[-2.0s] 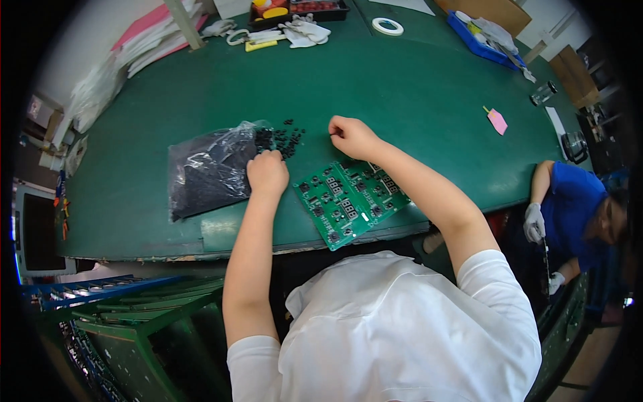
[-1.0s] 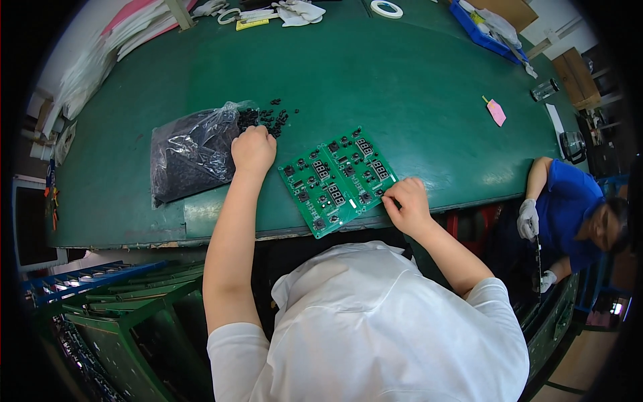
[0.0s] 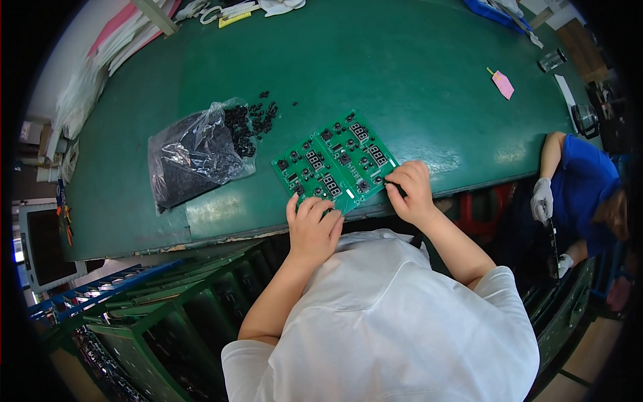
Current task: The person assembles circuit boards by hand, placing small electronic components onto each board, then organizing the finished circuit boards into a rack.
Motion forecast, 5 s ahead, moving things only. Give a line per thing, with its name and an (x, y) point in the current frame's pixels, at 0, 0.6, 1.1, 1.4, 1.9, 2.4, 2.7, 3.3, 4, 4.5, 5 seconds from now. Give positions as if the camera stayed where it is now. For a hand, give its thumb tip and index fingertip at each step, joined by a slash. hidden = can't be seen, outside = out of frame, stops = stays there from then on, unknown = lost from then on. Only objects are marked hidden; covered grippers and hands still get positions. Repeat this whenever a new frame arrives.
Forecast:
green circuit board with digit displays: (337, 166) (337, 166) (337, 166) (337, 166) (337, 166) (337, 166) (337, 166) (338, 170) (340, 170) (350, 164) (310, 148)
left hand: (339, 222)/(338, 215) (335, 224)/(341, 213) (304, 205)/(288, 184) (297, 201)/(281, 184) (288, 199)/(272, 182) (286, 201)/(277, 190) (289, 195)/(286, 194) (311, 192)/(296, 175) (304, 183)/(286, 204) (327, 171)/(309, 182) (264, 174)/(258, 185)
right hand: (389, 185)/(390, 177) (325, 181)/(322, 154) (381, 149)/(380, 122) (370, 153)/(369, 123) (352, 135)/(354, 111) (386, 124)/(381, 112) (408, 145)/(402, 137) (386, 184)/(392, 148) (388, 184)/(392, 155) (415, 167)/(416, 144) (419, 150)/(410, 134)

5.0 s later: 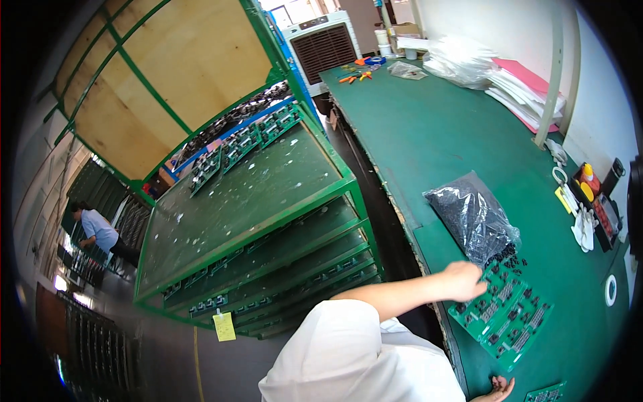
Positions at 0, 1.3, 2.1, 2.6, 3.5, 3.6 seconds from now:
green circuit board with digit displays: (502, 314) (167, 234) (168, 229) (164, 209) (178, 195) (179, 194)
left hand: (483, 287)/(471, 283) (152, 255)/(159, 262) (171, 248)/(161, 247) (166, 224)/(160, 229) (189, 192)/(179, 194) (189, 192)/(179, 194)
right hand: (501, 390)/(511, 379) (505, 363)/(510, 356) (477, 342)/(479, 340) (479, 344)/(482, 339) (471, 347)/(475, 346) (471, 347)/(475, 346)

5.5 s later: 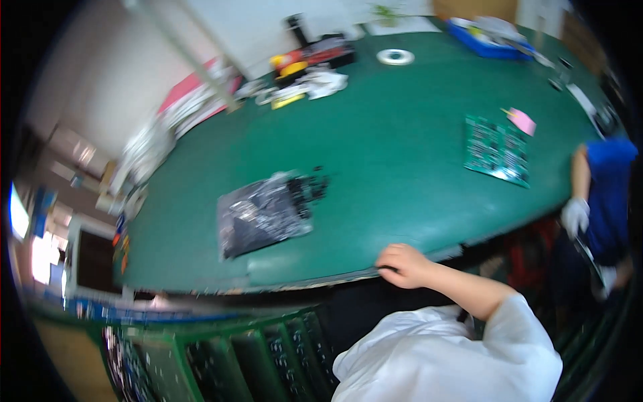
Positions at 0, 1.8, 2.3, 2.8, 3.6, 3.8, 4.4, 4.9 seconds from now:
green circuit board with digit displays: (496, 151) hidden hidden hidden (365, 193) (399, 187) (381, 192) (382, 192)
left hand: (124, 398)/(113, 392) (342, 206)/(338, 202) (341, 204)/(338, 200) (341, 201)/(336, 196) (337, 209)/(331, 204) (331, 214)/(327, 211) (308, 219)/(306, 214) (316, 220)/(312, 218)

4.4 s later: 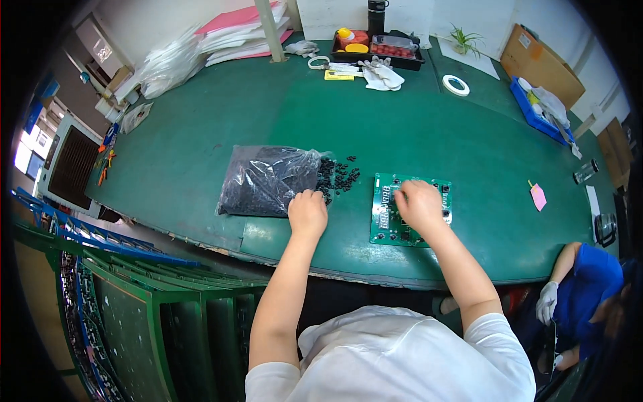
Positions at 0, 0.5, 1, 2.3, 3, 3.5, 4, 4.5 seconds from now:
left hand: (322, 202)/(321, 197) (329, 206)/(326, 203) (327, 207)/(324, 204) (369, 243)/(368, 240) (358, 237)/(357, 235) (366, 225)/(365, 222) (374, 223)/(373, 222) (373, 225)/(372, 222)
right hand: (395, 194)/(403, 197) (350, 184)/(352, 184) (394, 229)/(396, 227) (375, 244)/(378, 239) (379, 216)/(379, 213) (384, 210)/(384, 210) (443, 226)/(444, 226) (452, 214)/(453, 212)

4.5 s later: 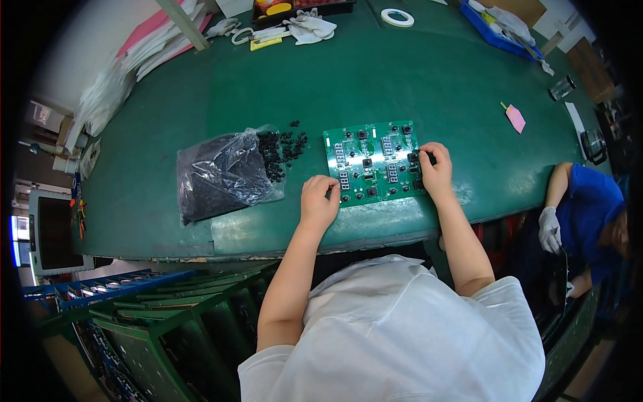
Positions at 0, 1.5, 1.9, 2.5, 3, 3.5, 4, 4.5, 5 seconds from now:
green circuit board with digit displays: (375, 163) (379, 187) (375, 191) stops
left hand: (337, 188)/(336, 185) (309, 149)/(305, 142) (326, 138)/(324, 133) (333, 208)/(331, 205) (351, 210)/(348, 211) (352, 210)/(346, 212) (299, 177)/(295, 175) (293, 166)/(291, 167) (350, 205)/(347, 203)
right hand: (421, 154)/(422, 151) (417, 183)/(412, 189) (421, 169)/(422, 173) (306, 142)/(305, 137) (327, 140)/(322, 138) (348, 174)/(343, 172) (346, 187)/(347, 185) (309, 131)/(308, 128) (328, 128)/(324, 128)

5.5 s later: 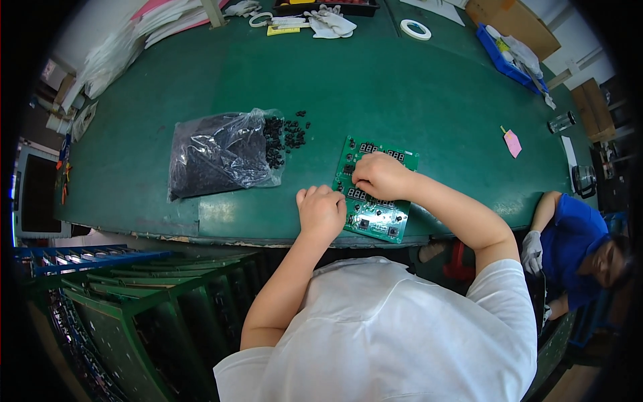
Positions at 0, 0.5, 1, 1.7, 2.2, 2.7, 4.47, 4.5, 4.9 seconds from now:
left hand: (342, 200)/(341, 199) (317, 176)/(315, 179) (292, 151)/(290, 151) (337, 162)/(337, 161) (353, 158)/(351, 157) (351, 156)/(348, 157) (296, 147)/(293, 147) (296, 147)/(293, 148) (351, 181)/(351, 179)
right hand: (360, 184)/(359, 183) (359, 186)/(361, 186) (319, 137)/(315, 136) (338, 138)/(337, 138) (359, 149)/(358, 148) (357, 150)/(356, 150) (356, 153)/(358, 153) (355, 153)/(357, 153) (306, 126)/(305, 122)

